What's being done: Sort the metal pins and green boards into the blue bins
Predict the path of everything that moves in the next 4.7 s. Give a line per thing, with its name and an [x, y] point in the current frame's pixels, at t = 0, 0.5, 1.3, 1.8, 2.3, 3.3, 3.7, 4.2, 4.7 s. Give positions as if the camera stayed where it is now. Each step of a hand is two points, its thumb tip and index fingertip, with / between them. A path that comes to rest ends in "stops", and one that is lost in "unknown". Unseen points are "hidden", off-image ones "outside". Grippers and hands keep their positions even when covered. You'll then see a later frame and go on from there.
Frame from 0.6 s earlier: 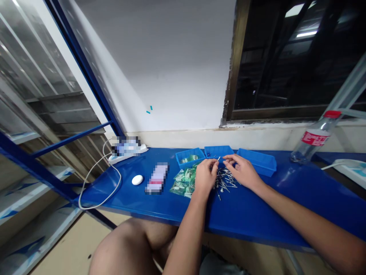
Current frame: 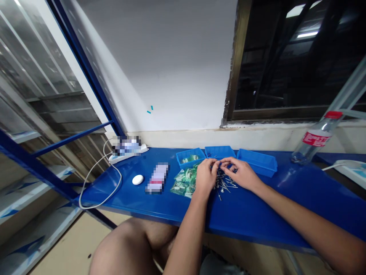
left hand: [219, 162]/[220, 164] [218, 164]/[222, 162] [218, 162]/[217, 156] [217, 161]/[217, 156] [218, 162]/[217, 156] [218, 162]/[218, 158] [218, 161]/[219, 159] [220, 165]/[223, 162] [219, 167]/[221, 162]
right hand: [223, 168]/[220, 163] [224, 165]/[222, 166] [223, 161]/[222, 165] [220, 173]/[216, 175] [220, 173]/[218, 174] [219, 174]/[216, 173] [222, 166]/[220, 165] stops

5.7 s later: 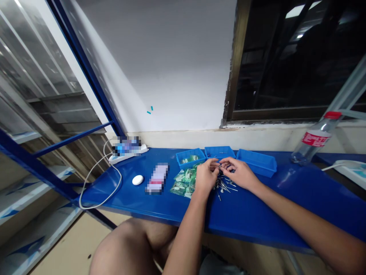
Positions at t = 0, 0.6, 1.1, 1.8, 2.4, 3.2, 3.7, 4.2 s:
thin metal pin: [220, 164] [242, 157] hidden hidden hidden hidden hidden hidden
thin metal pin: hidden hidden [221, 172] [223, 163] [222, 165] [220, 164] [221, 162] [225, 159]
left hand: [218, 169]/[220, 161] [227, 178]/[223, 172] [220, 174]/[222, 173] [222, 165]/[221, 158] [223, 167]/[221, 157] [218, 165]/[214, 155] [219, 163]/[218, 154] [218, 167]/[220, 166]
right hand: [222, 168]/[220, 165] [243, 157]/[243, 159] [231, 160]/[230, 160] [227, 169]/[222, 163] [224, 168]/[221, 167] [224, 165]/[222, 168] [222, 167]/[220, 168] [225, 160]/[223, 162]

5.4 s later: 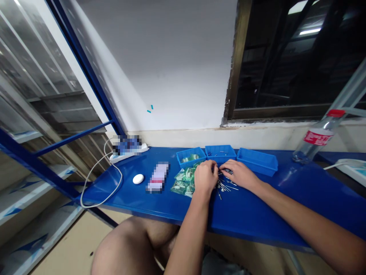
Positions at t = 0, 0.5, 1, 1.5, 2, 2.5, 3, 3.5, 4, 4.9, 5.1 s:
left hand: [215, 166]/[217, 166] [215, 167]/[217, 167] [219, 165]/[219, 164] [222, 165]/[226, 164] [221, 165]/[222, 159] [224, 165]/[226, 164] [218, 168]/[222, 161] [222, 165]/[223, 164] [218, 167]/[222, 161] [219, 168]/[222, 165] [218, 168]/[222, 162]
right hand: [222, 171]/[218, 171] [222, 171]/[218, 169] [224, 166]/[219, 163] stops

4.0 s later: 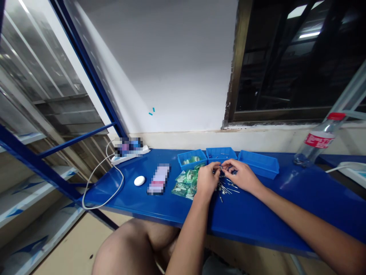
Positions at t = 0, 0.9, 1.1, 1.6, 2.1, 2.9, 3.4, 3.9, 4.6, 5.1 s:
right hand: [224, 170]/[222, 167] [224, 168]/[223, 167] [224, 170]/[221, 167] [226, 169]/[222, 169] [228, 167]/[222, 163] [227, 171]/[223, 169] [225, 174]/[221, 174] [227, 170]/[221, 167] [228, 167]/[224, 163] [225, 169]/[223, 168]

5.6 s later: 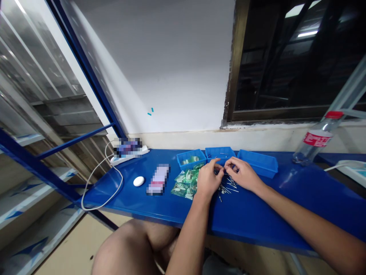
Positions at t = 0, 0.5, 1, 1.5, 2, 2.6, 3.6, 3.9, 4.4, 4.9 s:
left hand: [222, 170]/[223, 159] [222, 164]/[219, 159] [223, 169]/[224, 169] [219, 167]/[221, 169] [219, 167]/[220, 168] [219, 167]/[220, 168] [219, 167]/[220, 168] [219, 167]/[220, 168] [219, 167]/[221, 164] [220, 167]/[225, 163]
right hand: [227, 167]/[227, 170] [223, 168]/[222, 173] [227, 161]/[224, 164] [223, 171]/[220, 170] [225, 172]/[221, 174] [226, 170]/[220, 170] [226, 169]/[220, 167] [226, 168]/[221, 169] [225, 165]/[221, 166] [224, 167]/[223, 168]

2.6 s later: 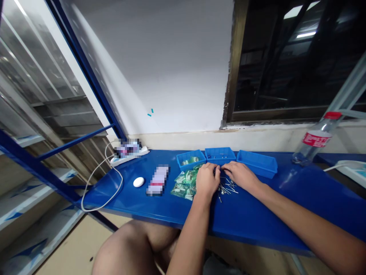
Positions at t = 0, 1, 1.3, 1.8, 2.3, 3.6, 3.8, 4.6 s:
left hand: [219, 167]/[220, 168] [219, 167]/[220, 169] [218, 167]/[220, 169] [219, 167]/[221, 165] [220, 167]/[224, 164] [219, 167]/[218, 156] [219, 170]/[216, 154] [217, 163]/[212, 152]

